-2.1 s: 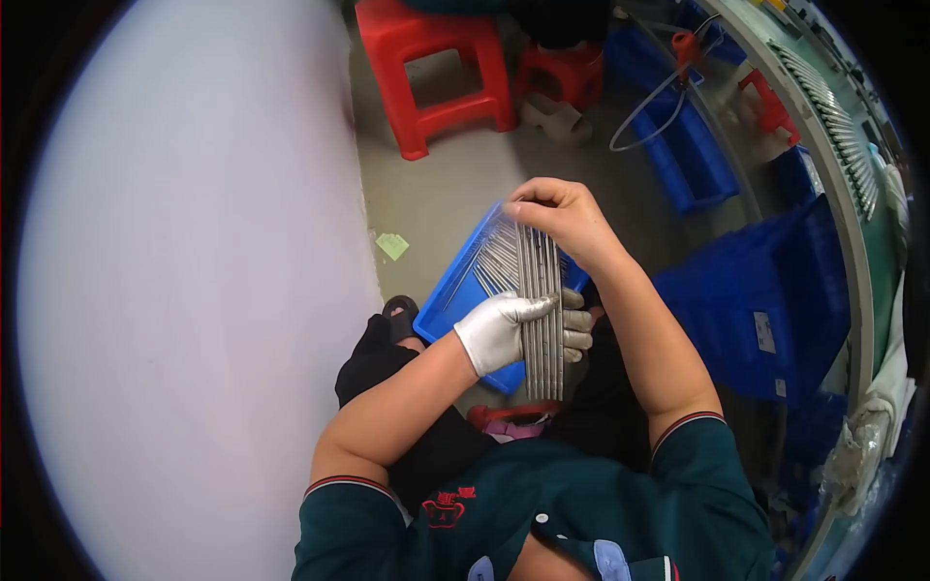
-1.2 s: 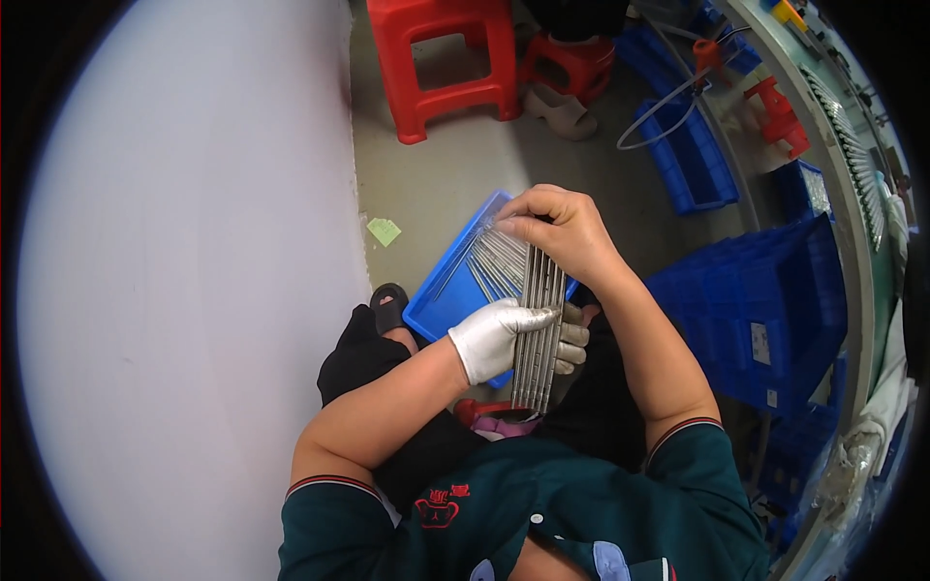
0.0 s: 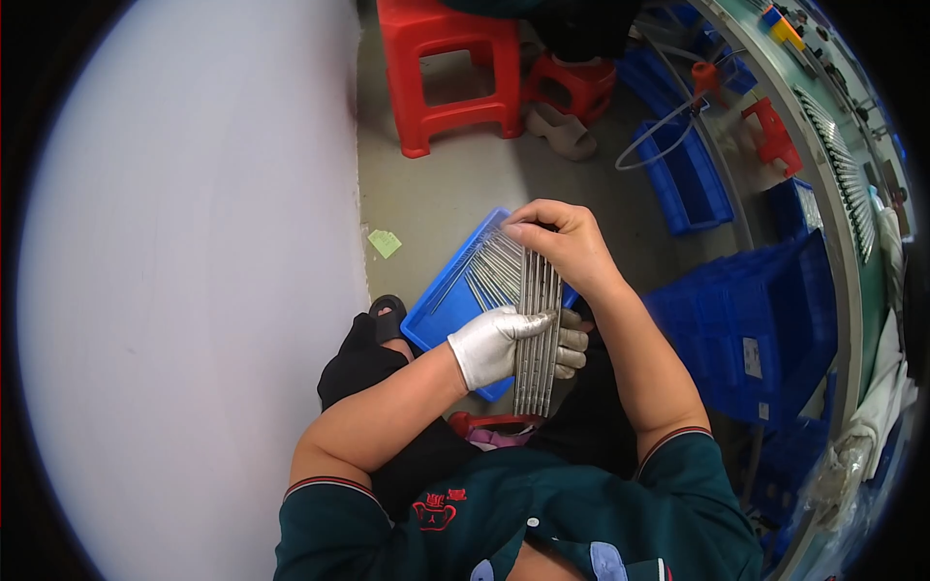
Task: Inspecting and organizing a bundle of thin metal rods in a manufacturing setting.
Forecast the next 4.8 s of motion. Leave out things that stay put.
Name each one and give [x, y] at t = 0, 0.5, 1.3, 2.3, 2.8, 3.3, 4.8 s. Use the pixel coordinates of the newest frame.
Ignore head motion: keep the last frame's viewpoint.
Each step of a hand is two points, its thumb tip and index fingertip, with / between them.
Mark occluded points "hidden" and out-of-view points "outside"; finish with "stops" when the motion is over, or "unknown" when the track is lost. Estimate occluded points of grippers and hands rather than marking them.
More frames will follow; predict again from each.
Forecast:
bundle of thin metal rods: [537, 319] [536, 317] [533, 312] [531, 308] [530, 305] [522, 302] [498, 282]
right hand: [512, 232]/[507, 229] [531, 215]/[527, 209] [521, 215]/[517, 209] [524, 209]/[519, 205] [527, 210]/[522, 202] [525, 206]/[521, 201] [517, 227]/[517, 221]

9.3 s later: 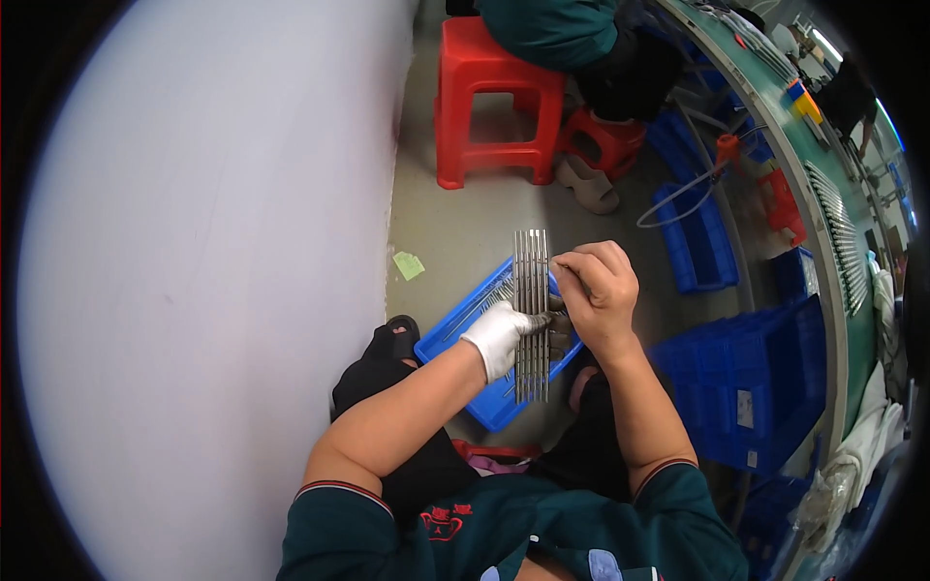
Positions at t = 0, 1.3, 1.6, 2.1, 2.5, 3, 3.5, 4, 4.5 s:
right hand: [559, 268]/[561, 262] [546, 272]/[551, 267] [541, 276]/[543, 269] [541, 278]/[546, 274] [532, 285]/[535, 281] [538, 287]/[543, 284] [546, 285]/[548, 280] [539, 290]/[539, 287] [552, 277]/[554, 271]

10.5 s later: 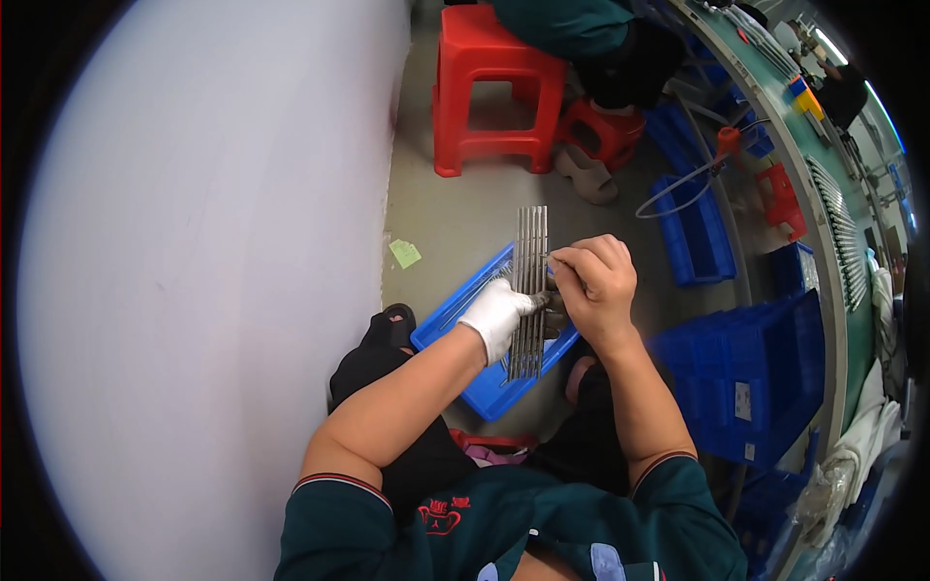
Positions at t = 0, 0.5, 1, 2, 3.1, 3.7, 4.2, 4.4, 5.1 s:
bundle of thin metal rods: [529, 293] [526, 291] [526, 290] [527, 292] [508, 272] stops
left hand: [543, 295]/[553, 281] [540, 294]/[552, 280] [538, 292]/[547, 276] [544, 299]/[554, 282] [503, 234]/[531, 252] [507, 244]/[528, 249] stops
right hand: [559, 263]/[563, 259] [556, 263]/[562, 263] [556, 269]/[558, 266] [565, 254]/[570, 254] [554, 263]/[561, 260] [543, 269]/[547, 264] [547, 267]/[549, 262] [540, 270]/[543, 266] [538, 267]/[541, 263]

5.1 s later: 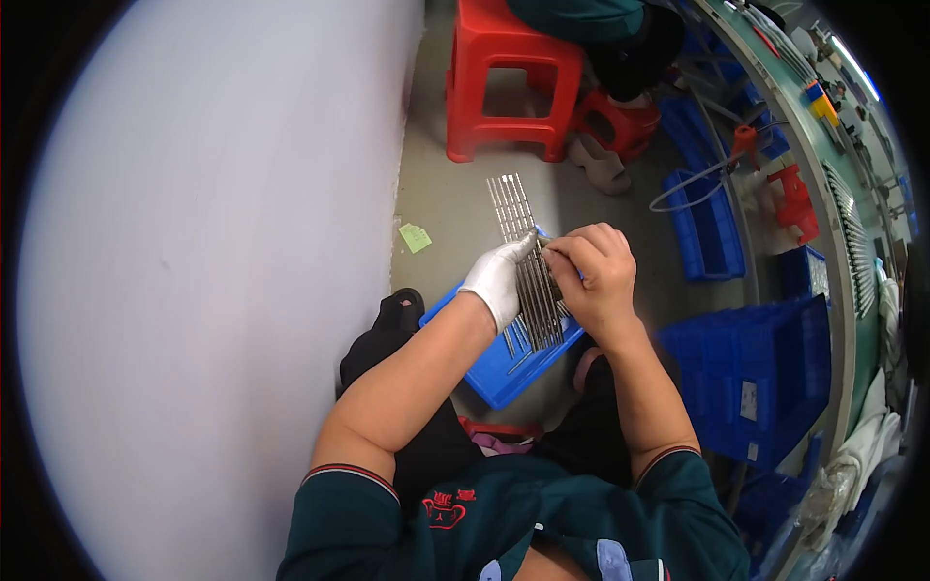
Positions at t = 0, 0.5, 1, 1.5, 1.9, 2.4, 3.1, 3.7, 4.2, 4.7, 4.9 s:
bundle of thin metal rods: [525, 261] [524, 260] [513, 236] [508, 237] [504, 239] [500, 236] [500, 236] [501, 235] [499, 238] [480, 232] [480, 230]
left hand: [524, 233]/[543, 237] [521, 227]/[538, 232] [498, 194]/[528, 206] [494, 192]/[523, 202] [491, 196]/[522, 204] [487, 195]/[519, 203] [491, 196]/[518, 199] [491, 192]/[525, 200] [488, 193]/[522, 198] [480, 199]/[490, 196] [484, 202]/[493, 197]
right hand: [555, 254]/[558, 249] [542, 258]/[545, 255] [533, 227]/[540, 221] [526, 224]/[532, 222] [520, 228]/[525, 227] [512, 225]/[517, 220] [515, 230]/[519, 226] [515, 225]/[520, 222] [509, 232]/[511, 227] [534, 238]/[538, 232] [531, 235]/[536, 228]

